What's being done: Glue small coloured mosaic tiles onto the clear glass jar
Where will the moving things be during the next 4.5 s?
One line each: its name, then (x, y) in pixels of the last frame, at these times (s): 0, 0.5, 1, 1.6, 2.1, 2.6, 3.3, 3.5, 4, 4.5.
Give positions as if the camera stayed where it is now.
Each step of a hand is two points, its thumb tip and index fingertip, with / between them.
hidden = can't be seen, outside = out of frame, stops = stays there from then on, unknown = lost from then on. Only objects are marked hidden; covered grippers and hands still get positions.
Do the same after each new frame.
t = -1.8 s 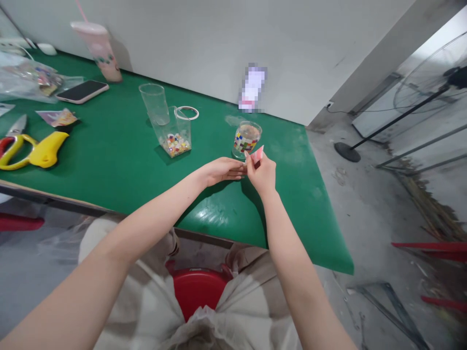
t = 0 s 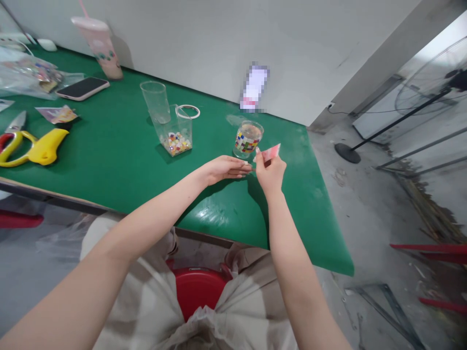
glass jar with mosaic tiles: (248, 140) (248, 140) (248, 140) (248, 140) (247, 140) (246, 134) (233, 140) (234, 140) (234, 142) (234, 143)
pink glue tube: (268, 155) (280, 160) (266, 166) (261, 168) stops
left hand: (248, 165)/(251, 167) (247, 165)/(252, 166) (226, 146)/(231, 147) (221, 148)/(223, 144) (217, 147)/(221, 142) (221, 152)/(226, 142) (224, 154)/(232, 146) (223, 156)/(233, 146) (225, 158)/(235, 147) (226, 159)/(236, 149)
right hand: (258, 152)/(258, 162) (265, 155)/(267, 163) (254, 162)/(275, 154) (260, 157)/(267, 139) (238, 156)/(250, 136) (240, 151)/(254, 131) (238, 155)/(248, 126) (239, 154)/(249, 124) (240, 155)/(249, 125) (241, 157)/(246, 126)

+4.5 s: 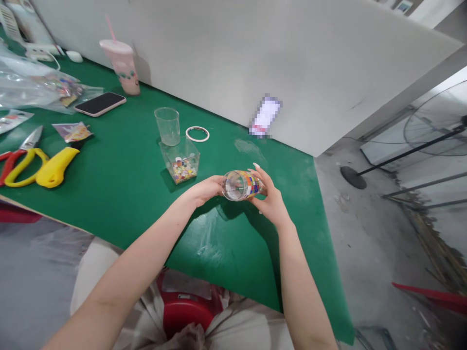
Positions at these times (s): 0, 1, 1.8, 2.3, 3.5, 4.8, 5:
glass jar with mosaic tiles: (241, 186) (242, 187) (260, 170) (252, 173) (246, 175) stops
left hand: (231, 198)/(243, 187) (225, 197)/(238, 188) (225, 182)/(230, 166) (243, 183)/(232, 154) (244, 182)/(228, 154) (242, 177)/(235, 158) (240, 172)/(229, 157)
right hand: (246, 196)/(255, 166) (245, 198)/(253, 170) (257, 183)/(258, 173) (254, 187)/(246, 179) (245, 191)/(241, 179) (246, 188)/(239, 181) (246, 186)/(240, 181)

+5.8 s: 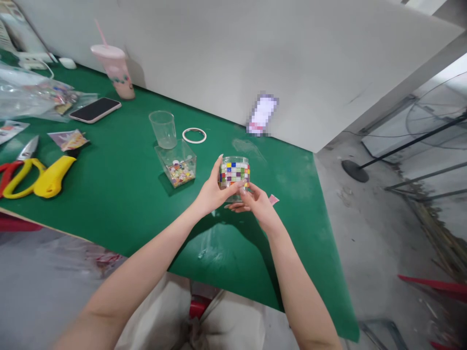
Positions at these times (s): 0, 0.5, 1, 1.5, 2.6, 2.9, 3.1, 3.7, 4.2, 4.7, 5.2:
left hand: (242, 184)/(222, 156) (241, 181)/(223, 157) (234, 173)/(226, 155) (239, 187)/(226, 157) (239, 183)/(220, 152) (240, 187)/(220, 151) (236, 184)/(216, 144) (239, 186)/(215, 142) (239, 189)/(239, 179) (238, 187)/(238, 182) (235, 184)/(236, 180)

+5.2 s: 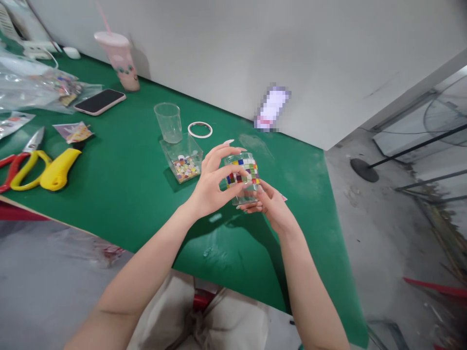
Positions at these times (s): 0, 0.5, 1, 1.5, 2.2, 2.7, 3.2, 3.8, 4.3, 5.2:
left hand: (244, 182)/(245, 177) (244, 183)/(246, 178) (246, 181)/(244, 163) (245, 181)/(228, 143) (253, 188)/(233, 144) (253, 187)/(234, 144) (254, 194)/(231, 138) (249, 189)/(222, 138) (236, 164)/(230, 158) (245, 177)/(227, 158)
right hand: (253, 185)/(247, 176) (253, 185)/(248, 175) (252, 186)/(250, 174) (249, 186)/(251, 173) (248, 189)/(251, 172) (248, 189)/(251, 172) (248, 193)/(253, 170) (246, 194)/(252, 170) (242, 188)/(255, 173) (243, 187)/(257, 171)

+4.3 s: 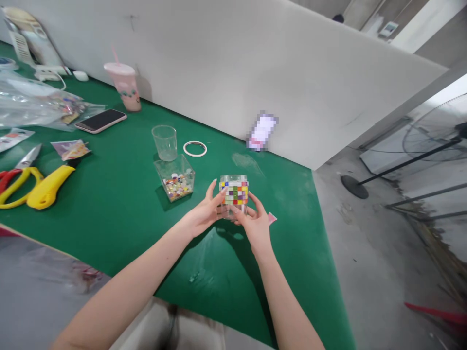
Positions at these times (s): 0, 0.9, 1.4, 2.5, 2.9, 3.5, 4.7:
glass jar with mosaic tiles: (233, 196) (232, 196) (234, 195) (230, 197) (234, 195) (243, 191) (231, 202)
left hand: (226, 187)/(222, 179) (234, 199)/(220, 178) (220, 185)/(223, 178) (235, 202)/(223, 181) (231, 201)/(222, 179) (224, 184)/(215, 202) (206, 180)/(211, 178)
right hand: (231, 209)/(246, 193) (232, 209)/(248, 191) (238, 203)/(246, 193) (233, 205)/(241, 194) (242, 204)/(242, 193) (249, 206)/(244, 194) (219, 217)/(249, 188)

